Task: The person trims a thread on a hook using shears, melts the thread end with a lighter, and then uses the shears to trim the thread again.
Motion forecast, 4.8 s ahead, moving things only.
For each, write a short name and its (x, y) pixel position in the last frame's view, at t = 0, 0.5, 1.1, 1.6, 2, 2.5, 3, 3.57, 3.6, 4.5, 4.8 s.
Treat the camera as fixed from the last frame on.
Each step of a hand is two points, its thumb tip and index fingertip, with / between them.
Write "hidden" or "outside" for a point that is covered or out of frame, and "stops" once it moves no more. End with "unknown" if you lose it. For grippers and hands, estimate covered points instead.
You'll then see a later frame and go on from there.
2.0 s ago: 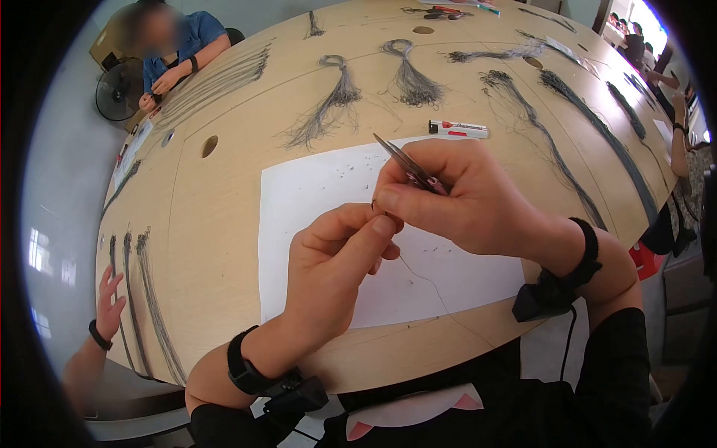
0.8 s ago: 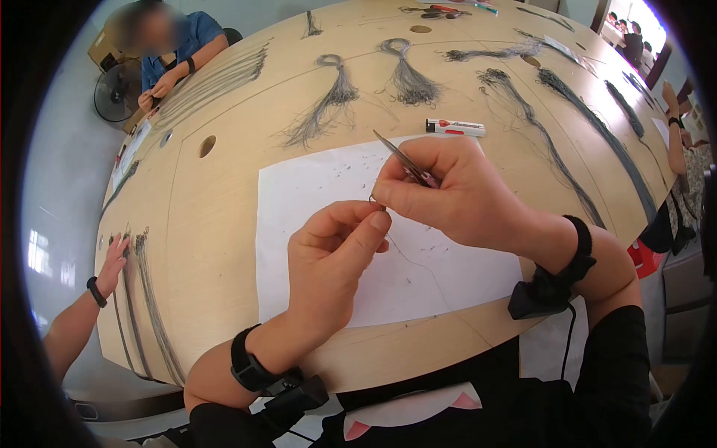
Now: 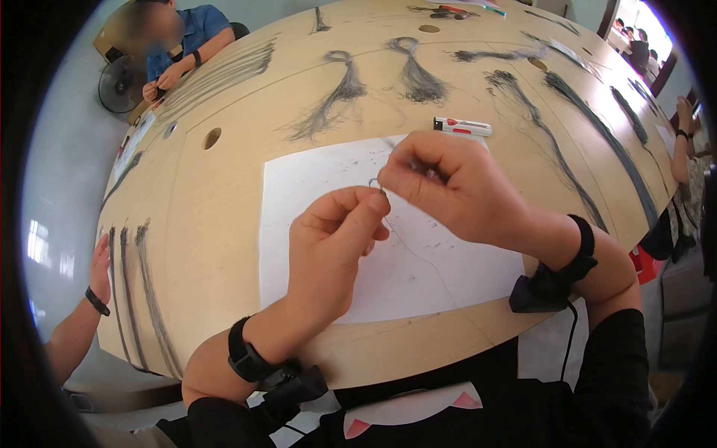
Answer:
pink thread shears: (423, 168) (426, 172) (420, 330) (406, 300) (406, 289) (405, 219) (430, 153) (446, 158) stops
fishing hook with gray thread: (375, 184) (154, 102) hidden hidden hidden hidden hidden hidden hidden hidden hidden
fishing hook with gray thread: hidden hidden hidden hidden hidden hidden hidden hidden hidden (388, 114) (358, 196)
left hand: (374, 198)/(381, 198) (118, 118)/(142, 105) unknown
right hand: (390, 189)/(399, 184) (383, 217)/(382, 217) (399, 386)/(397, 372) (388, 343)/(392, 325) (384, 312)/(390, 298) (391, 243)/(393, 223) (447, 167)/(456, 157) (505, 88)/(515, 90) (500, 89)/(510, 89) (408, 112)/(407, 128) (372, 190)/(377, 201)

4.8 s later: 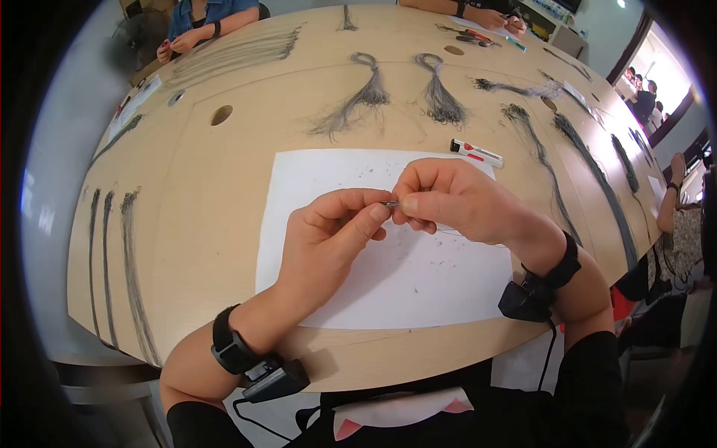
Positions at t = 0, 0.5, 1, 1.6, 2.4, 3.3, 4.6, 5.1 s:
fishing hook with gray thread: (392, 204) (393, 210) (395, 210) (393, 214) (392, 215) (349, 187) (362, 197) (370, 202)
right hand: (408, 201)/(408, 211) (405, 206)/(402, 229) (411, 211)/(409, 235) (409, 224)/(408, 241) (406, 235)/(413, 224) (466, 151)/(463, 151) (512, 221)/(506, 222) (590, 305)/(592, 313)

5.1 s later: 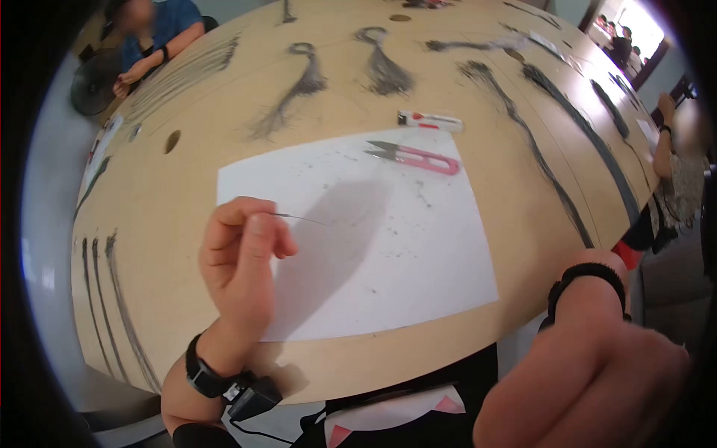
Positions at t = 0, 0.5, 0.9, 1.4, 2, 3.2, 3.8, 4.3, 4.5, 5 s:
fishing hook with gray thread: (279, 214) (212, 190) (206, 187) (268, 215) (299, 231) (306, 221) (303, 232) (305, 234) (310, 237) (312, 230)
left hand: (260, 219)/(270, 210) (202, 194)/(215, 196) (196, 190)/(205, 187) (251, 220)/(261, 209) (276, 240)/(284, 223) (293, 235)/(310, 228) (294, 238)/(313, 252) (297, 243)/(312, 253) (301, 242)/(311, 257) (305, 247)/(322, 246)
right hand: (573, 315)/(576, 328) (407, 85)/(405, 83) unknown

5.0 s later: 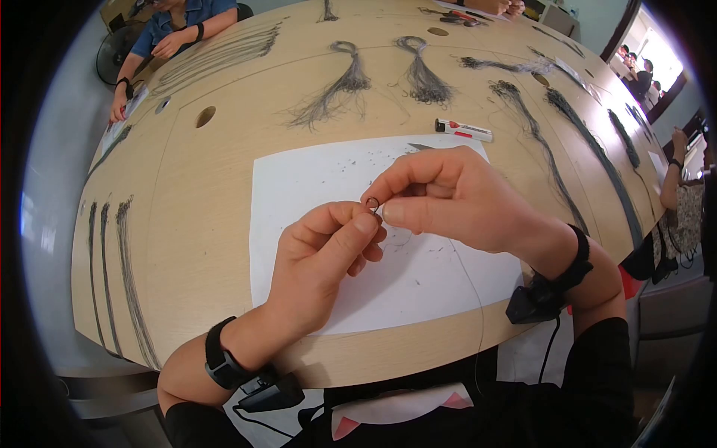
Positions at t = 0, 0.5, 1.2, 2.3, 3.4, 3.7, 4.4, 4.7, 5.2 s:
left hand: (364, 220)/(376, 223) (366, 223)/(377, 227) (376, 232)/(371, 212) (367, 218)/(378, 220) (369, 215)/(367, 214) (369, 221)/(366, 216) (366, 213)/(368, 215) (362, 216)/(373, 219) (359, 209)/(375, 215)
right hand: (391, 207)/(381, 209) (397, 208)/(394, 206) (395, 194)/(396, 208) (398, 208)/(386, 201) (387, 215)/(386, 188) (392, 214)/(388, 195) (392, 207)/(391, 193) (391, 211)/(390, 188) (397, 217)/(397, 196)

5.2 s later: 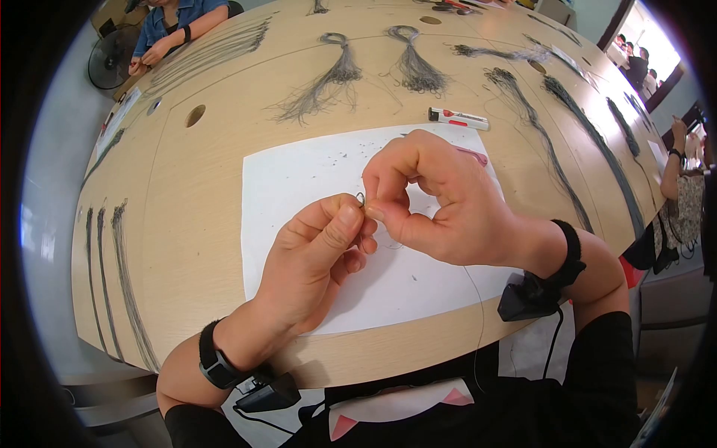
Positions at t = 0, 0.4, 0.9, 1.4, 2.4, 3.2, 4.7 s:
left hand: (346, 205)/(364, 210) (351, 205)/(367, 215) (348, 208)/(368, 216) (348, 206)/(368, 214) (353, 208)/(372, 223) (350, 214)/(363, 224) (354, 216)/(369, 223)
right hand: (387, 212)/(385, 190) (382, 207)/(379, 180) (388, 211)/(391, 192) (389, 211)/(392, 189) (386, 215)/(387, 188) (377, 209)/(367, 206) (379, 211)/(385, 206)

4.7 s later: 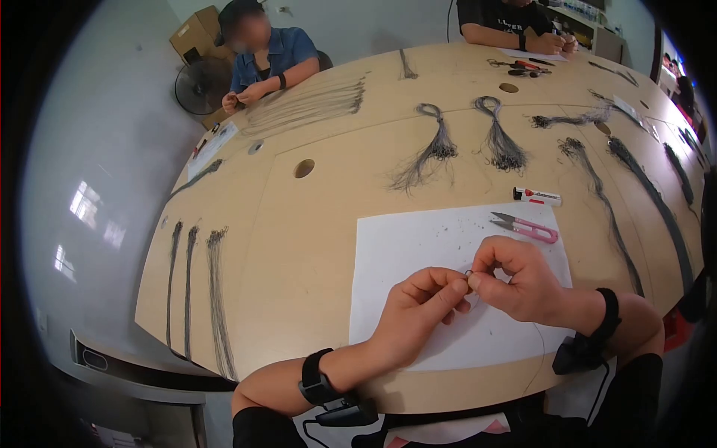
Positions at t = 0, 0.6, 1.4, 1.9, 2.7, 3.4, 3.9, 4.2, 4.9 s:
pink thread shears: (527, 227) (527, 227) (527, 227) (527, 227) (527, 227) (514, 221) (490, 251) (485, 268) (480, 269)
fishing hook with gray thread: (468, 274) (459, 272) (464, 280) (455, 269) (461, 274) (444, 253) stops
left hand: (456, 283)/(466, 288) (457, 285)/(457, 282) (461, 294)/(459, 292) (455, 284)/(457, 278) (456, 286)/(461, 284) (436, 263)/(443, 269) (435, 261)/(441, 268) (437, 263)/(447, 266) (436, 261)/(448, 266)
right hand: (475, 281)/(479, 277) (478, 279)/(474, 277) (474, 290)/(479, 282) (479, 277)/(478, 272) (475, 278)/(476, 277) (526, 230)/(530, 223) (496, 261)/(497, 252) (489, 275)/(488, 266) (483, 280)/(483, 268)

